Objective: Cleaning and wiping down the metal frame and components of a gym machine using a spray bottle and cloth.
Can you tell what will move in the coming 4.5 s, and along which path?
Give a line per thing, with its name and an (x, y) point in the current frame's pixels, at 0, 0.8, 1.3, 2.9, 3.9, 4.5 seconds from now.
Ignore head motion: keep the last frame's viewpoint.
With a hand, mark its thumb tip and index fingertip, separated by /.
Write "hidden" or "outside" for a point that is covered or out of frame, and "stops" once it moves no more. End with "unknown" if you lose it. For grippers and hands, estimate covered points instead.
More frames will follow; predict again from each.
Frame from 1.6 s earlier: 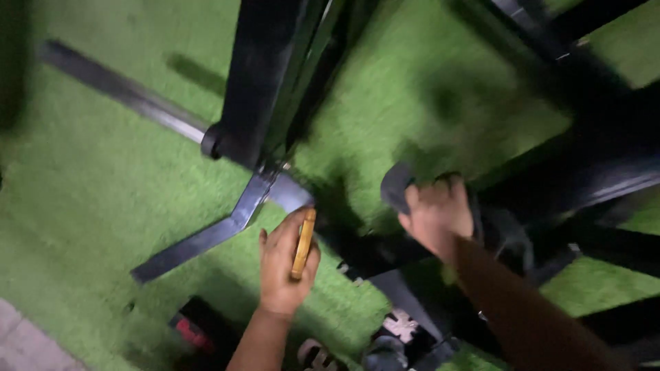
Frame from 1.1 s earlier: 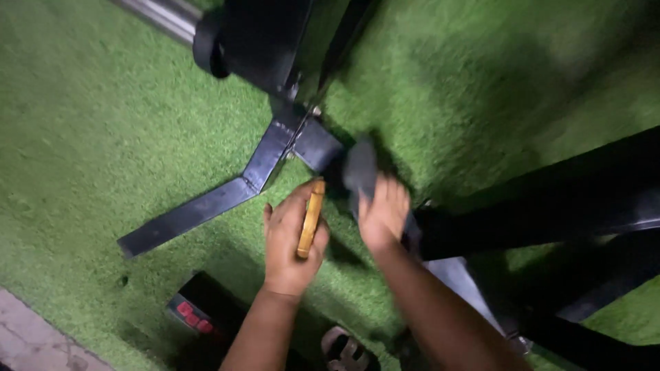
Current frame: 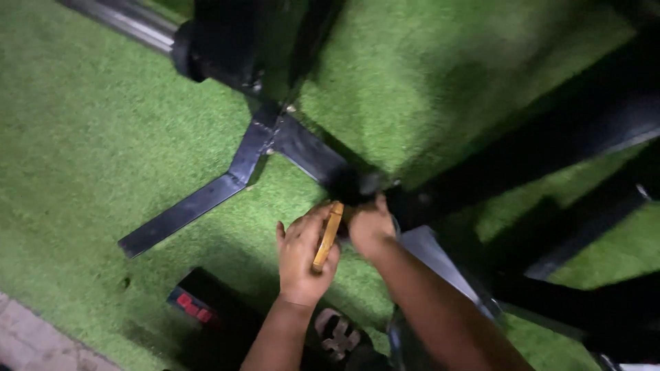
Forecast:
gold spray bottle: (327, 239) (440, 245) (530, 246) outside outside outside
dark grey cloth: (361, 187) (515, 256) outside outside outside hidden
left hand: (331, 244)/(329, 209) (445, 254)/(449, 212) (529, 251)/(556, 193) outside outside outside
right hand: (361, 224)/(361, 212) (489, 283)/(501, 257) (659, 188)/(652, 171) outside outside outside

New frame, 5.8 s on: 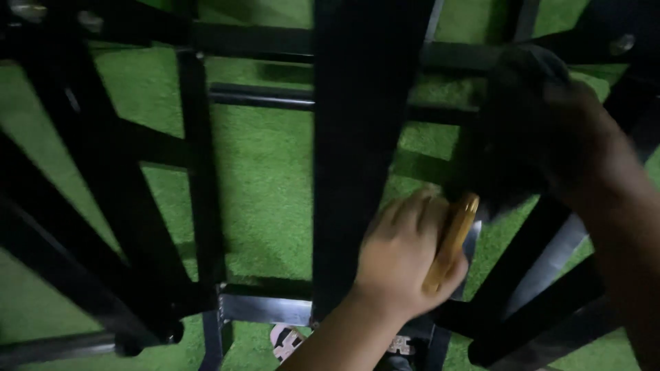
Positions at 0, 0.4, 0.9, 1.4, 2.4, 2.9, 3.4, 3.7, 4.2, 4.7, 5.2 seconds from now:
gold spray bottle: (451, 245) (187, 261) (117, 202) (113, 194) (91, 192) (88, 189) (89, 197) (83, 197) (61, 198) (81, 279) outside
dark grey cloth: (516, 124) (308, 196) (248, 87) (294, 75) (259, 65) (291, 105) (346, 105) (333, 145) (259, 231) outside (272, 243)
left hand: (461, 243)/(431, 200) (194, 248)/(176, 215) (124, 186)/(104, 153) (114, 177)/(86, 153) (94, 181)/(69, 158) (93, 179)/(69, 154) (91, 186)/(69, 162) (86, 191)/(59, 168) (68, 196)/(40, 162) (91, 283)/(89, 237) outside/(65, 324)
right hand: (564, 107)/(555, 94) (283, 251)/(325, 200) (244, 123)/(265, 83) (291, 105)/(298, 79) (268, 74)/(280, 40) (308, 126)/(307, 85) (352, 153)/(373, 107) (313, 192)/(332, 157) (290, 261)/(274, 227) (342, 73)/(307, 32) (325, 265)/(279, 232)

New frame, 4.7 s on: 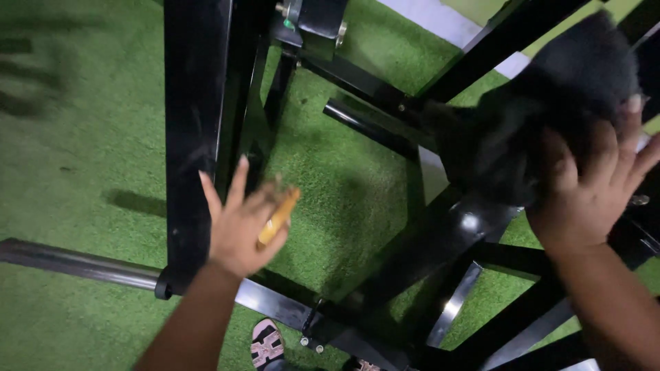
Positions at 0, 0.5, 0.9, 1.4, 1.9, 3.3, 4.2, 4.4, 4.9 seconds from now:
gold spray bottle: (277, 218) (318, 295) (359, 319) outside hidden hidden hidden hidden hidden
dark grey cloth: (547, 118) (400, 242) (412, 225) (577, 243) outside hidden hidden hidden hidden
left hand: (285, 224)/(290, 191) (331, 296)/(339, 252) (374, 329)/(393, 272) outside unknown
right hand: (535, 167)/(540, 143) (435, 271)/(411, 237) (407, 245)/(413, 223) (649, 271)/outside outside unknown

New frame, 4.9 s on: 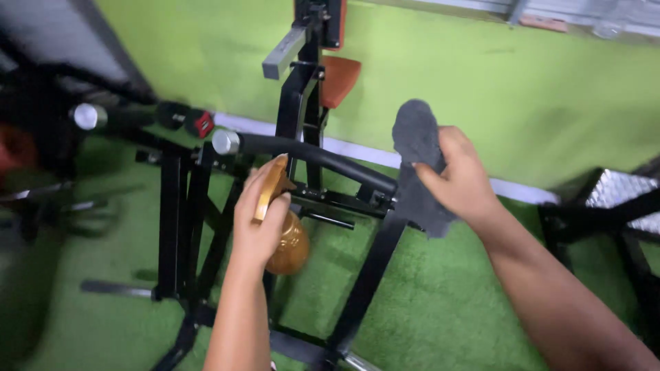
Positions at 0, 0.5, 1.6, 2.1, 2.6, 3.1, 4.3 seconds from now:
gold spray bottle: (283, 225) (345, 255) (297, 250) (288, 217) (296, 210) (295, 211) (292, 249)
dark grey cloth: (419, 165) (399, 180) (419, 192) (414, 188) (391, 173) (292, 133) (257, 146)
left hand: (284, 199)/(276, 166) (343, 220)/(324, 190) (295, 214)/(292, 192) (298, 181)/(279, 156) (295, 160)/(288, 163) (293, 159)/(284, 159) (280, 200)/(239, 185)
right hand: (419, 167)/(424, 141) (397, 196)/(400, 167) (392, 170)/(406, 151) (392, 162)/(403, 152) (372, 145)/(376, 130) (288, 112)/(281, 106) (258, 142)/(252, 120)

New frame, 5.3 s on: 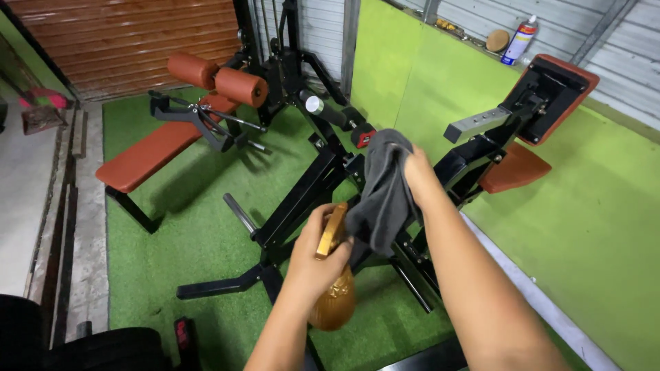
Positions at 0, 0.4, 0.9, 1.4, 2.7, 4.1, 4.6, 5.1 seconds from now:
gold spray bottle: (333, 278) (326, 275) (310, 281) (321, 290) (374, 215) (366, 210) (373, 210) (382, 212)
dark grey cloth: (384, 194) (367, 174) (365, 185) (400, 190) (410, 215) (438, 230) (458, 232) (441, 191)
left hand: (352, 240)/(336, 206) (342, 238)/(325, 203) (325, 246)/(309, 213) (335, 256)/(321, 223) (386, 179)/(376, 153) (381, 178)/(374, 149) (387, 178)/(380, 150) (395, 182)/(391, 153)
right hand: (396, 147)/(385, 143) (353, 179)/(351, 160) (364, 158)/(368, 137) (414, 145)/(431, 136) (422, 172)/(422, 166) (448, 222)/(462, 223) (464, 189)/(469, 180) (429, 207)/(444, 194)

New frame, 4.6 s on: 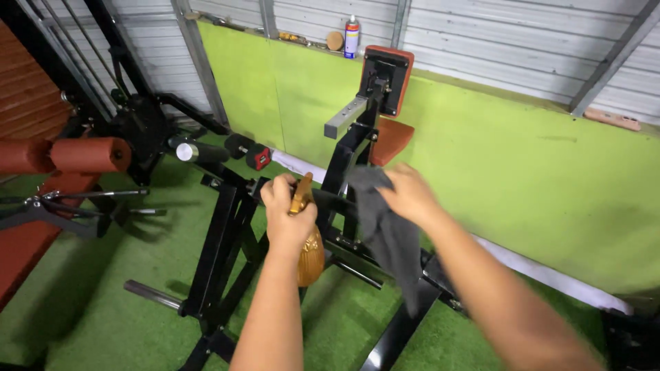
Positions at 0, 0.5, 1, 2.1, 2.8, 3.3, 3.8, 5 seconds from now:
gold spray bottle: (308, 241) (318, 240) (341, 238) (367, 252) (469, 316) outside outside (514, 354)
dark grey cloth: (388, 229) (360, 197) (427, 251) (414, 239) (521, 222) (449, 233) (472, 246) (508, 271)
left hand: (310, 205)/(293, 181) (319, 206)/(306, 181) (345, 202)/(329, 174) (365, 223)/(337, 171) (464, 283)/(446, 249) (500, 367)/(479, 328) (485, 347)/(464, 311) (503, 319)/(481, 289)
right hand: (378, 190)/(379, 180) (355, 215)/(363, 198) (431, 242)/(438, 224) (414, 224)/(416, 211) (536, 216)/(508, 180) (444, 246)/(441, 229) (488, 282)/(469, 250) (510, 242)/(495, 232)

